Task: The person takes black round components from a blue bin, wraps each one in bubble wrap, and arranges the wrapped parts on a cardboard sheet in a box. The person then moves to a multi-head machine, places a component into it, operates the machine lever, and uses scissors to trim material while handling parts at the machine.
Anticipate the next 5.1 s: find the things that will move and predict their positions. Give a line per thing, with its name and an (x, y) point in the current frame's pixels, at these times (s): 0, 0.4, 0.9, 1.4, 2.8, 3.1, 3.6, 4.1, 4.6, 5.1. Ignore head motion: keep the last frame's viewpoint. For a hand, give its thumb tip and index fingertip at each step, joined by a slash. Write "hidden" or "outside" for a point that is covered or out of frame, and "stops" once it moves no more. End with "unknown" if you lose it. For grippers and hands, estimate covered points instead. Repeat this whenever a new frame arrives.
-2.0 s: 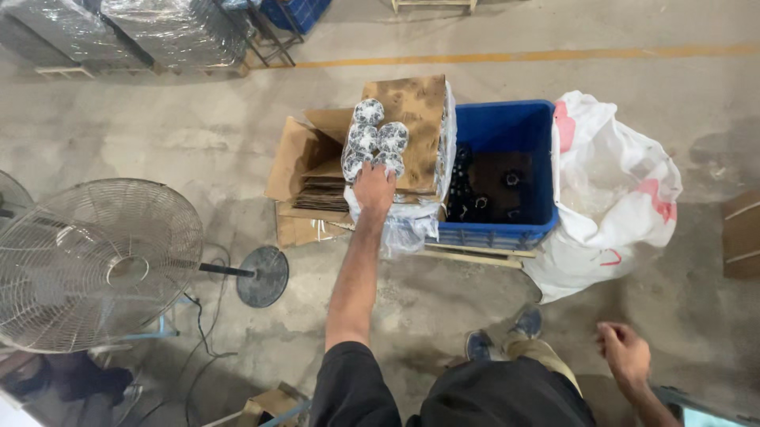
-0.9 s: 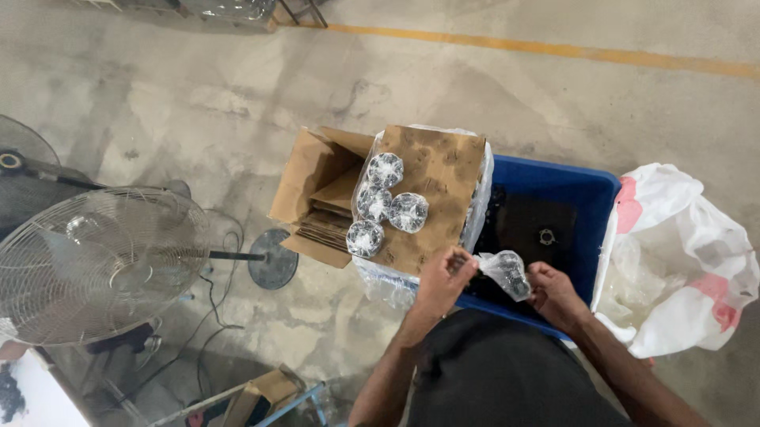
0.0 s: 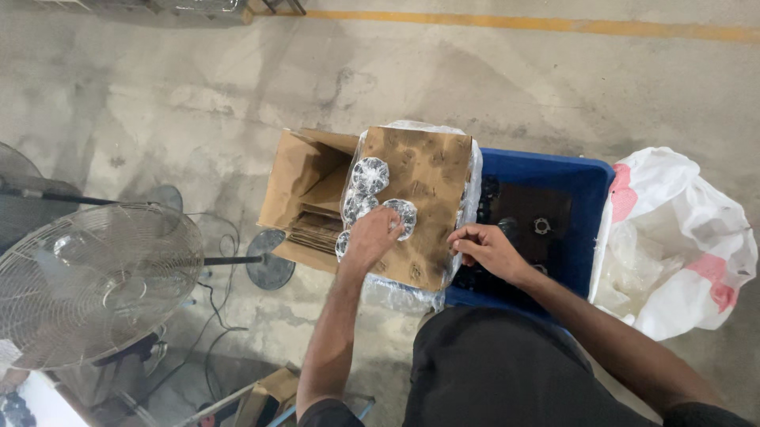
plastic-wrapped black stator: (400, 218) (406, 221) (514, 281) (552, 313) (560, 282) hidden hidden hidden hidden hidden
plastic-wrapped black stator: (370, 176) (370, 176) (370, 176) (370, 176) (370, 176) (370, 176) (376, 183) (483, 240) (509, 292) hidden
plastic-wrapped black stator: (359, 208) (359, 208) (359, 208) (359, 208) (359, 208) (359, 208) (359, 208) (359, 208) (359, 208) (358, 226)
bunch of clear plastic wrappers: hidden hidden hidden hidden (569, 323) (538, 289) (494, 290) (490, 301) (545, 312) (540, 277)
left hand: (403, 227)/(396, 223) (391, 223)/(389, 225) (500, 285)/(501, 290) (539, 314)/(538, 320) (542, 275)/(542, 277) (401, 205)/(395, 201) (372, 184)/(369, 186) (460, 243)/(460, 245) (393, 245)/(388, 242) (364, 224)/(356, 226)
right hand: (460, 244)/(453, 245) (467, 242)/(455, 237) (513, 284)/(505, 284) (552, 313)/(548, 322) (565, 292)/(557, 273) (529, 250)/(519, 262) (479, 265)/(464, 245) (481, 248)/(472, 251) (526, 283)/(524, 286) (548, 280)/(555, 273)

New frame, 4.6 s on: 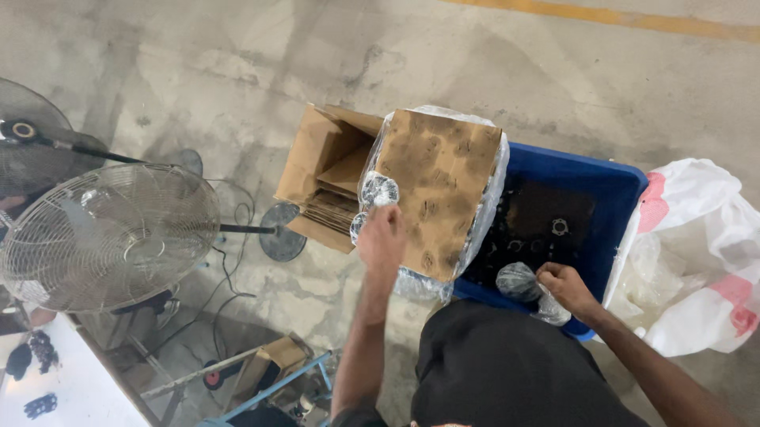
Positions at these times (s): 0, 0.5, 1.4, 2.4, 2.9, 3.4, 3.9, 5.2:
plastic-wrapped black stator: (379, 192) (373, 195) (517, 266) hidden hidden hidden hidden hidden
plastic-wrapped black stator: (360, 228) (360, 228) (360, 228) (373, 230) (468, 232) (511, 274) (513, 274) (506, 273)
stained cardboard sheet: (436, 192) (436, 192) (436, 192) (436, 192) (436, 192) (436, 192) (436, 192) (279, 136)
bunch of clear plastic wrappers: (552, 306) (554, 267) (557, 307) (561, 269) (495, 285) (533, 307) (546, 305) (541, 300)
left hand: (407, 220)/(402, 217) (380, 196)/(372, 197) (481, 259)/(481, 264) (370, 241)/(363, 239) (435, 229)/(442, 227) (490, 264)/(493, 269) (490, 254)/(494, 261) (283, 206)/(272, 200)
right hand: (537, 275)/(534, 278) (561, 271)/(569, 265) (537, 254)/(519, 253) (564, 247)/(571, 253) (491, 238)/(479, 231) (527, 260)/(519, 257) (531, 279)/(517, 273) (536, 257)/(536, 269)

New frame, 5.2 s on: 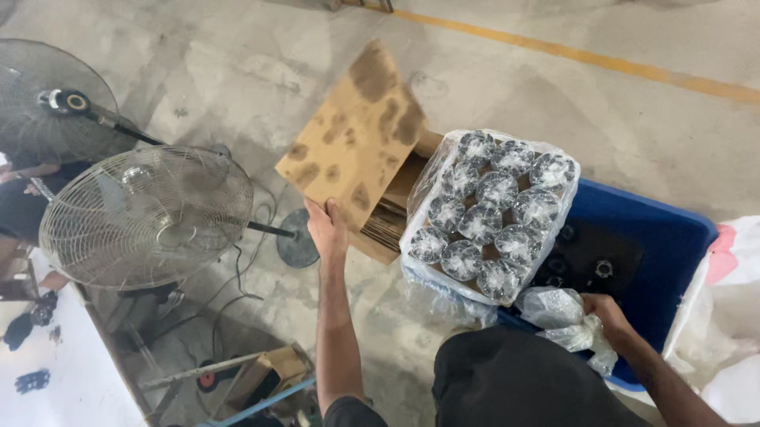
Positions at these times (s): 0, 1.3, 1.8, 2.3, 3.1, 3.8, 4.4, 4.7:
plastic-wrapped black stator: (537, 208) (537, 208) (537, 208) (526, 209) (578, 298) (569, 316) hidden hidden
plastic-wrapped black stator: (518, 244) (518, 244) (518, 244) (518, 244) (518, 244) (518, 244) (518, 244) (530, 257)
bunch of clear plastic wrappers: hidden hidden hidden hidden hidden hidden (587, 305) (541, 311)
left hand: (339, 206)/(328, 198) (533, 206)/(530, 196) (539, 201)/(532, 201) (523, 215)/(515, 213) (573, 309)/(572, 307) (544, 294)/(539, 292) (508, 261)/(503, 255) (516, 254)/(511, 255)
right hand: (582, 295)/(581, 306) (751, 339)/(734, 339) (641, 286)/(631, 284) (560, 225)/(552, 222) (590, 292)/(584, 285) (598, 319)/(597, 326) (601, 310)/(598, 315) (569, 270)/(555, 252)

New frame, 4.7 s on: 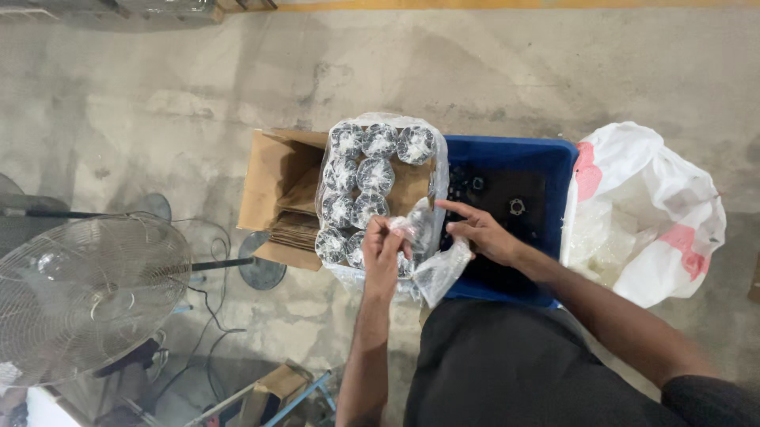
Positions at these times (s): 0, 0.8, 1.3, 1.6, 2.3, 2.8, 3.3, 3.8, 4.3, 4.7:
plastic-wrapped black stator: (404, 263) (404, 263) (401, 260) (420, 251) hidden hidden hidden hidden hidden hidden
plastic-wrapped black stator: (416, 145) (416, 145) (416, 145) (416, 145) (417, 144) (441, 217) (475, 246) (465, 258) (469, 273) (507, 253)
bunch of clear plastic wrappers: (441, 273) (496, 281) (453, 268) (465, 280) (517, 273) (480, 276) (502, 286) (500, 303) (502, 300) (533, 282)
left hand: (400, 230)/(396, 232) (410, 273)/(404, 269) (382, 259)/(382, 260) (403, 256)/(404, 258) (418, 148)/(412, 148) (418, 189)/(421, 194) (459, 248)/(463, 251) (469, 263)/(472, 267) (478, 277)/(476, 279) (482, 259)/(479, 260)
right hand: (452, 228)/(440, 214) (501, 266)/(505, 272) (457, 245)/(451, 237) (445, 238)/(432, 238) (511, 240)/(506, 230) (468, 223)/(449, 217) (504, 242)/(495, 246) (494, 260)/(489, 263) (473, 279)/(465, 281) (512, 246)/(508, 249)

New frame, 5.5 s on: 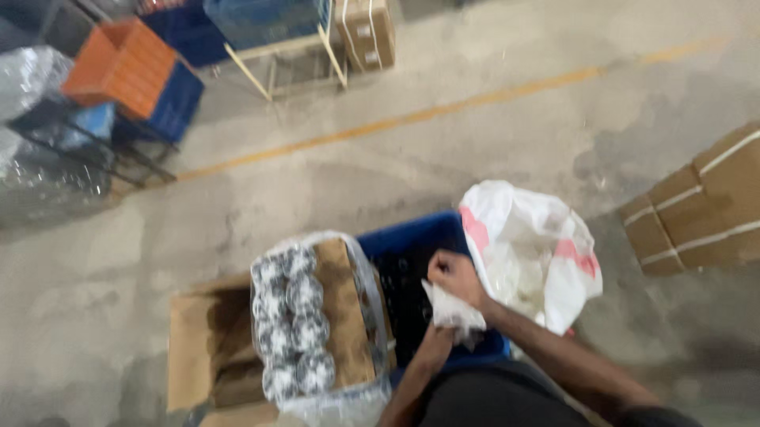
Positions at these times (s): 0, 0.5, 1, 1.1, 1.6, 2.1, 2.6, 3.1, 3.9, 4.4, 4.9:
bunch of clear plastic wrappers: (454, 311) (510, 326) hidden hidden hidden hidden hidden hidden hidden hidden hidden
stack of black stators: hidden hidden hidden hidden (449, 297) (432, 312) (423, 375) (429, 390) (417, 400) (417, 354) (444, 362)
stack of black stators: hidden hidden hidden hidden hidden hidden hidden (427, 318) (433, 313) (462, 334) (501, 358)
left hand: (454, 316)/(453, 299) (466, 346)/(454, 351) (449, 323)/(450, 297) (453, 318)/(457, 296) (465, 300)/(469, 288) (450, 315)/(440, 292) (401, 371)/(428, 354) (404, 382)/(437, 369) (408, 377)/(440, 374) (404, 342)/(430, 334) (453, 372)/(463, 355)
right hand: (434, 277)/(435, 276) (513, 310)/(519, 292) (492, 317)/(486, 292) (485, 316)/(483, 295) (517, 291)/(518, 282) (429, 273)/(429, 269) (434, 281)/(436, 276) (420, 328)/(418, 322) (424, 304)/(425, 300) (469, 322)/(463, 323) (515, 359)/(495, 347)

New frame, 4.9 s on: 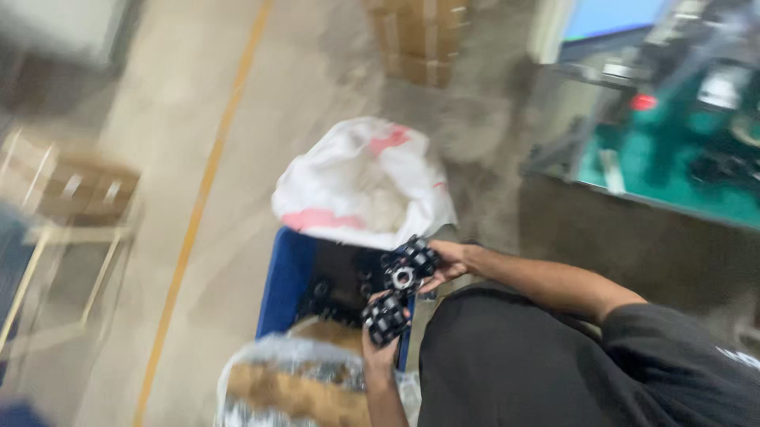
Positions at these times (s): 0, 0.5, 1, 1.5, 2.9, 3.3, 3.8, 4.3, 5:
stack of black stators: (385, 319) (537, 251) (694, 206) hidden hidden hidden hidden hidden hidden
stack of black stators: (410, 264) (574, 244) outside outside hidden hidden hidden hidden hidden
left hand: (393, 317)/(390, 297) (539, 241)/(550, 237) (713, 201)/(694, 184) (750, 140)/(724, 140) outside outside outside outside outside
right hand: (416, 254)/(400, 264) (582, 233)/(561, 224) outside outside outside outside outside outside outside

